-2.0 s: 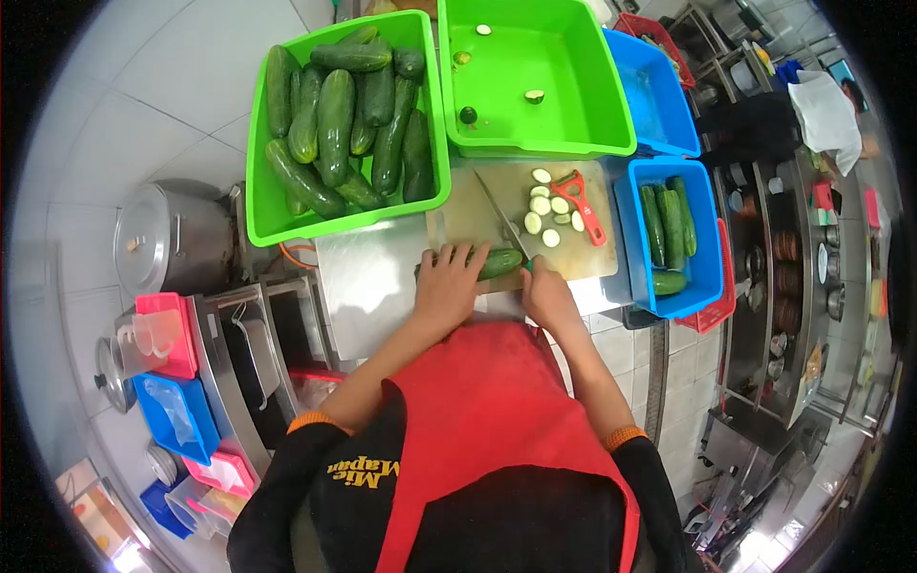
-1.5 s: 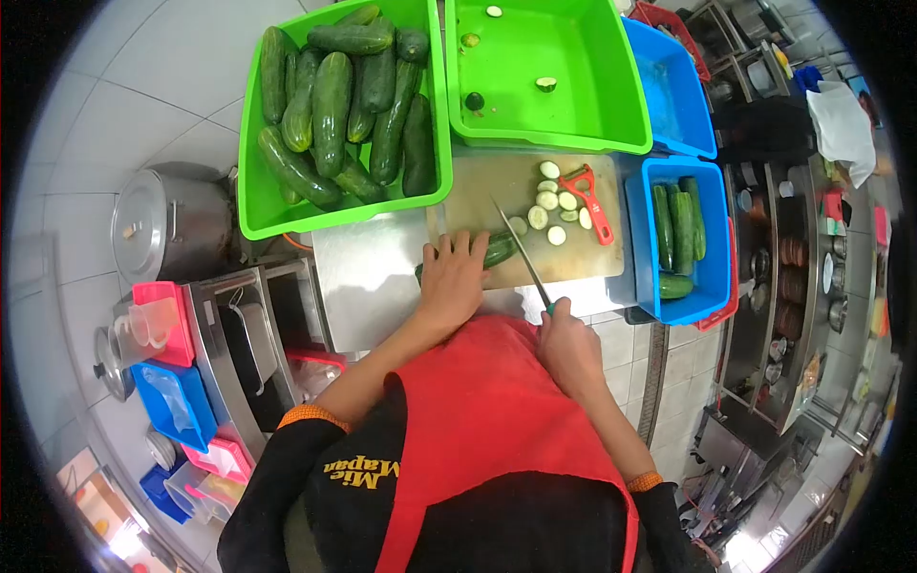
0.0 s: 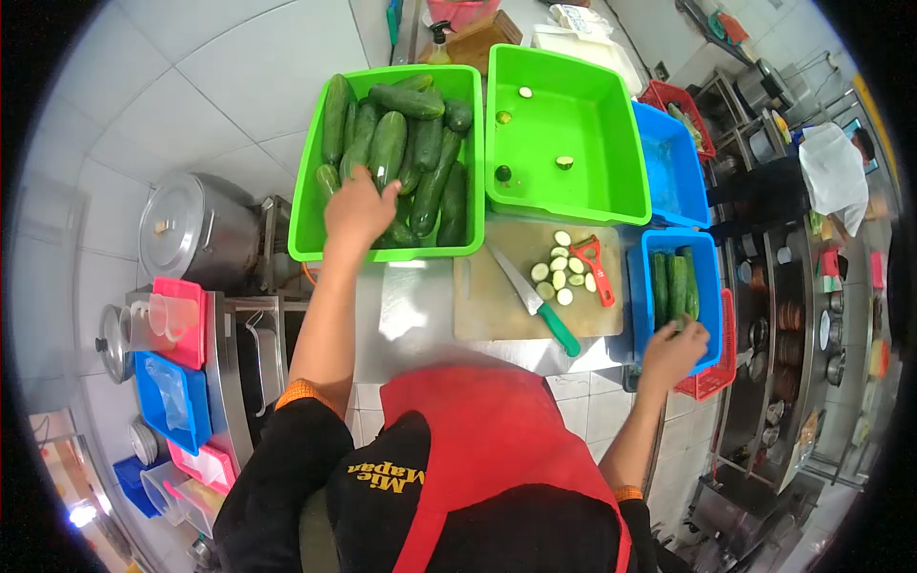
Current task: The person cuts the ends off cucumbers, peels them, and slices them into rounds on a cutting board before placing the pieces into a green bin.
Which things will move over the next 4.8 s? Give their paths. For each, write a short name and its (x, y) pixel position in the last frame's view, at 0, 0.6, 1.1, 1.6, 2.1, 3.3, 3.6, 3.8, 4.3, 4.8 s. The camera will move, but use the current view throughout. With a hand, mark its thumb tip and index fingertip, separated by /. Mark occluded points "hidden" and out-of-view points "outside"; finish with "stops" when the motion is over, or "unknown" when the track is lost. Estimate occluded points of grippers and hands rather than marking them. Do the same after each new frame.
green-handled knife: (533, 301) (542, 294) (540, 287) (583, 295) (546, 274) (543, 294) (551, 312) (552, 316) (536, 281) (533, 282)
large green cucumber: (385, 155) (475, 278) (492, 309) (497, 314) (392, 235) stops
dark green cucumber: (407, 100) (407, 100) (407, 100) (407, 100) (401, 102) (495, 305) (494, 306) (493, 306) (497, 302) (505, 308)
left hand: (396, 184)/(366, 168) (453, 298)/(444, 276) (515, 324)/(517, 285) (499, 321)/(492, 273) (423, 101)/(375, 100) (514, 315)/(514, 281) (512, 311)/(513, 279) (511, 311)/(513, 279) (514, 305)/(511, 275) (487, 325)/(486, 295)
right hand: (668, 325)/(678, 317) (552, 326)/(558, 305) (551, 326)/(564, 316) (574, 332)/(581, 332) (549, 317)/(557, 319) (552, 338)/(563, 339) (559, 356)/(572, 358) (558, 357)/(571, 357) (543, 318)/(554, 317) (544, 319)/(556, 317)

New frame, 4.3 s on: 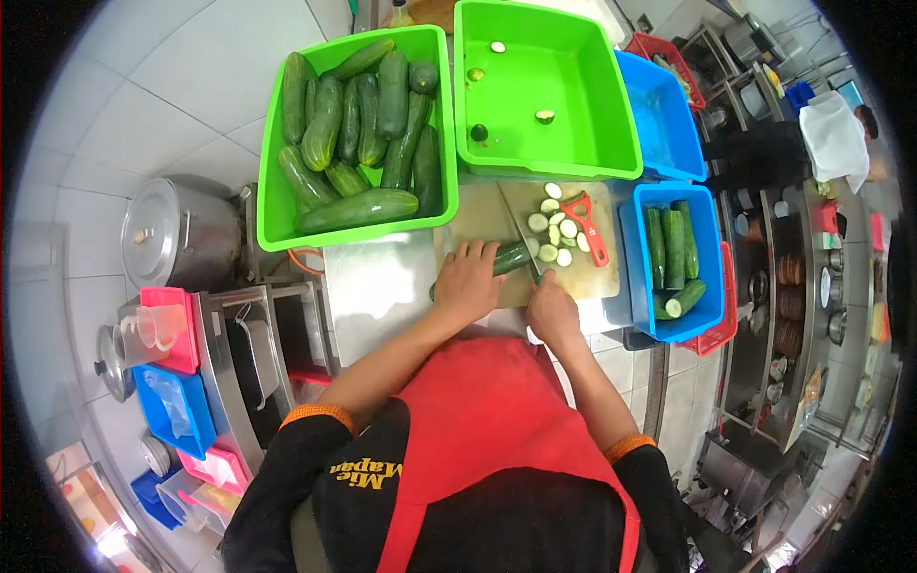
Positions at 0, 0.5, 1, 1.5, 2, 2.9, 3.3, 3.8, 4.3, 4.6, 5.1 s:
green-handled knife: (524, 244) (521, 244) (535, 287) (513, 251) (510, 263) (510, 263) (500, 252) (502, 245) (514, 253) (523, 250) (527, 256)
dark green cucumber: (484, 269) (493, 276) (479, 274) (479, 267) (527, 262) (659, 237) stops
glossy dark cucumber: (370, 123) (370, 123) (370, 123) (370, 123) (370, 123) (370, 123) (366, 137) (362, 154) (388, 238) (477, 273) (486, 263)
left hand: (501, 272)/(495, 240) (473, 297)/(468, 265) (492, 282)/(490, 252) (493, 277)/(485, 246) (546, 257)/(543, 237) (324, 100)/(300, 104) (396, 87)/(368, 84) (381, 149)/(356, 120) (334, 260)/(373, 257) (443, 276)/(448, 283) (495, 273)/(484, 236)
right hand: (534, 283)/(546, 281) (535, 284)/(548, 281) (549, 332)/(563, 332) (530, 290)/(538, 283) (554, 283)/(554, 257) (546, 289)/(543, 270) (535, 302)/(545, 271) (552, 291)/(546, 269) (550, 295)/(553, 269) (557, 288)/(561, 270) (561, 292)/(570, 293)

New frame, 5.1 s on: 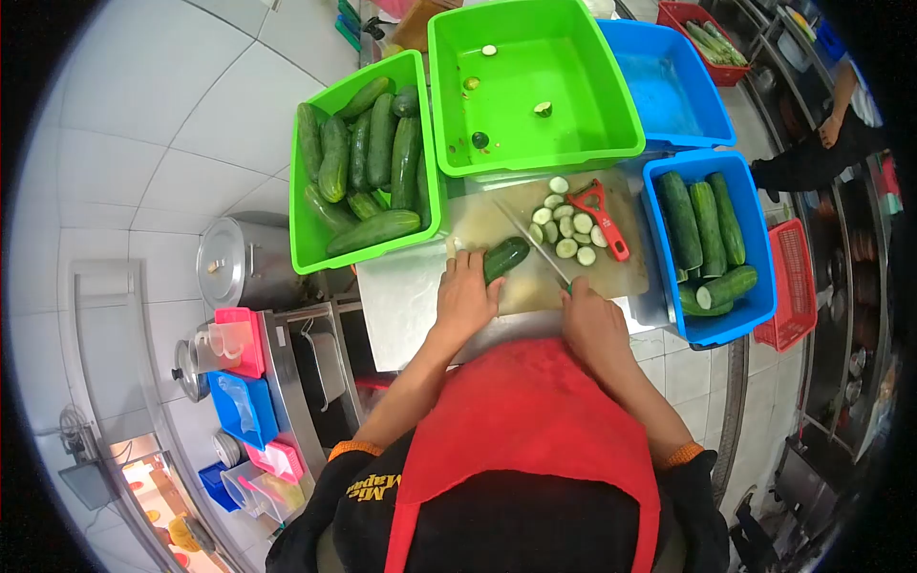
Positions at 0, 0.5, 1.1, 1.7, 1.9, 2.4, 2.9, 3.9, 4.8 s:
green-handled knife: (546, 258) (549, 267) (533, 251) (543, 267) (535, 259) (535, 265) (538, 274) (543, 276) (517, 269)
glossy dark cucumber: (489, 269) (492, 265) (493, 265) (481, 271) (485, 283) (483, 284) (484, 286) (704, 207) (726, 217)
left hand: (500, 278)/(485, 243) (499, 274)/(486, 239) (500, 275)/(486, 242) (488, 283)/(469, 247) (468, 306)/(438, 264) (511, 289)/(495, 254) (504, 287)/(496, 264) (492, 263)/(487, 217) (392, 151)/(364, 151)
right hand: (567, 293)/(580, 293) (573, 305)/(579, 304) (551, 285)/(557, 281) (558, 298)/(571, 297) (554, 294)/(566, 289) (555, 302)/(571, 300) (559, 312)/(571, 310) (685, 238)/(727, 217) (557, 304)/(555, 276)

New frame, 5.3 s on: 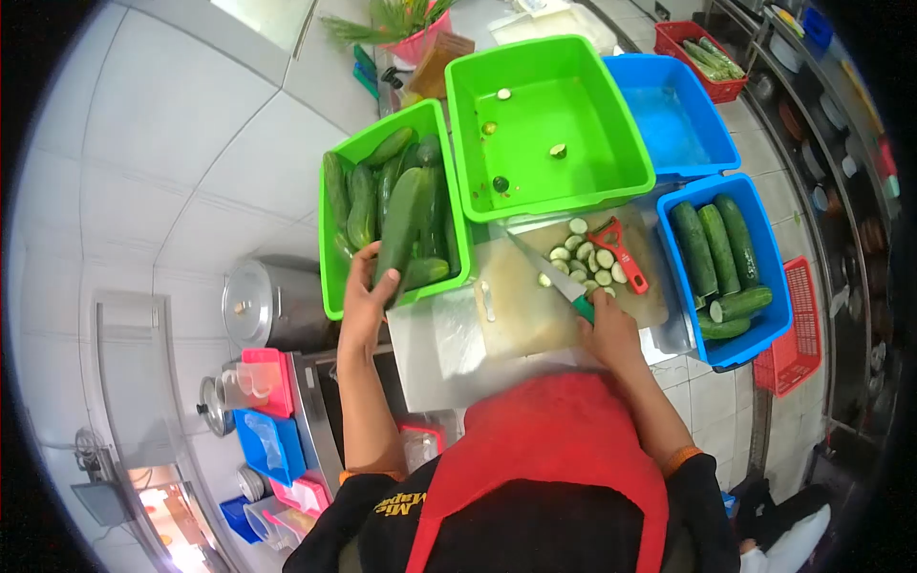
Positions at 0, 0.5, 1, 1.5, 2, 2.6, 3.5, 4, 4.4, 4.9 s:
green-handled knife: (563, 284) (558, 290) (562, 306) (546, 289) (550, 284) (566, 307) (552, 291) (561, 296) stops
thick green cucumber: (400, 233) (512, 323) (507, 327) (507, 326) (502, 322) (505, 319) (510, 323) (762, 252) (746, 325) (743, 329)
left hand: (401, 265)/(380, 247) (515, 335)/(500, 311) (537, 316)/(521, 285) (537, 313)/(520, 284) (486, 347)/(469, 313) (519, 327)/(508, 293) (513, 314)/(517, 300) (500, 347)/(507, 321) (434, 300)/(436, 281) (387, 219)/(351, 202)
right hand: (584, 317)/(596, 300) (580, 319)/(593, 320) (587, 345)/(602, 343) (564, 324)/(578, 321) (564, 320)/(578, 315) (582, 346)/(596, 343) (558, 332)/(573, 300) (741, 277)/(781, 250) (720, 331)/(740, 316) (592, 335)/(597, 306)

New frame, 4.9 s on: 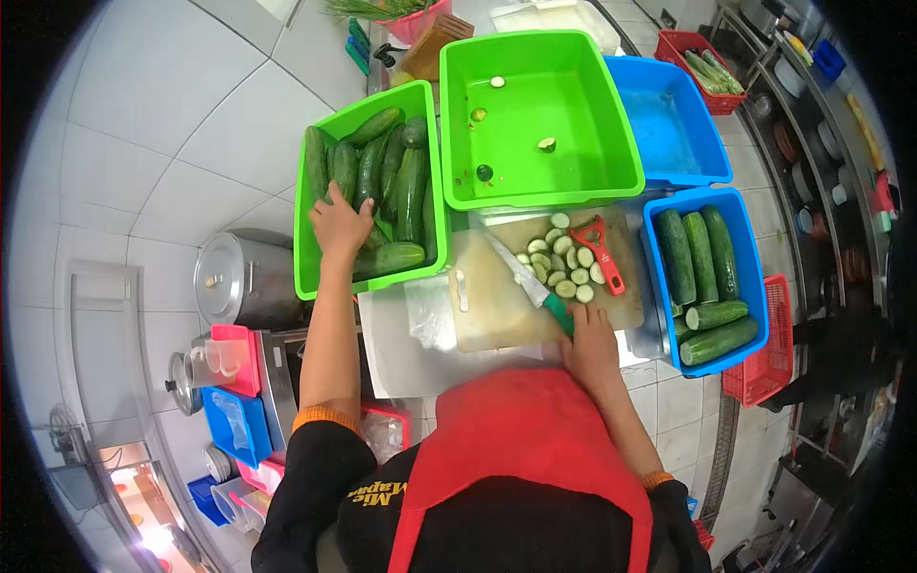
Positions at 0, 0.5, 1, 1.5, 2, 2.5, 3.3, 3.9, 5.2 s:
green-handled knife: (533, 288) (517, 307) (526, 320) (555, 299) (538, 289) (547, 295) (540, 287) (539, 285) (542, 302)
long yellowish-green cucumber: (410, 195) (409, 189) (399, 189) (339, 211) (482, 312) (433, 266) (374, 228) stops
dark green cucumber: (415, 135) (415, 135) (415, 135) (415, 135) (415, 135) (415, 135) (415, 135) (395, 158) (492, 302)
left hand: (365, 200)/(330, 180) (422, 207)/(393, 200) (413, 205)/(384, 193) (321, 213)/(358, 195) (483, 333)/(470, 302) (421, 296)/(403, 252) (383, 145)/(371, 140) (376, 163)/(400, 160) (504, 313)/(488, 282)
right hand: (566, 333)/(573, 305) (548, 336)/(556, 314) (563, 340)/(567, 324) (575, 330)/(588, 316) (560, 324)/(571, 317) (556, 322)/(570, 316) (557, 319)/(571, 313) (555, 317)/(569, 310) (562, 343)/(576, 341)

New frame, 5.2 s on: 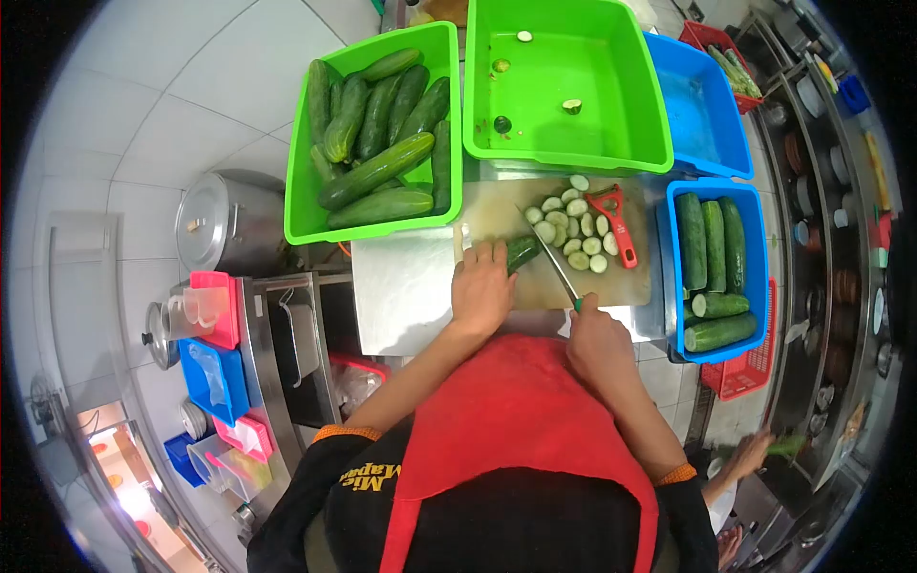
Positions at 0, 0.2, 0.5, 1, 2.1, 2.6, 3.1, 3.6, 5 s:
green-handled knife: (556, 266) (549, 258) (541, 248) (539, 240) (537, 245) (552, 250) (572, 261) (572, 261) (549, 266)
dark green cucumber: (500, 261) (498, 259) (499, 261) (492, 279) (498, 280) (487, 278) (756, 273) (729, 236) (720, 246)
left hand: (512, 273)/(499, 239) (510, 274)/(498, 241) (513, 274)/(500, 240) (489, 294)/(467, 270) (510, 276)/(509, 247) (518, 262)/(506, 246) (506, 276)/(507, 245) (501, 265)/(504, 242) (409, 98)/(403, 86)

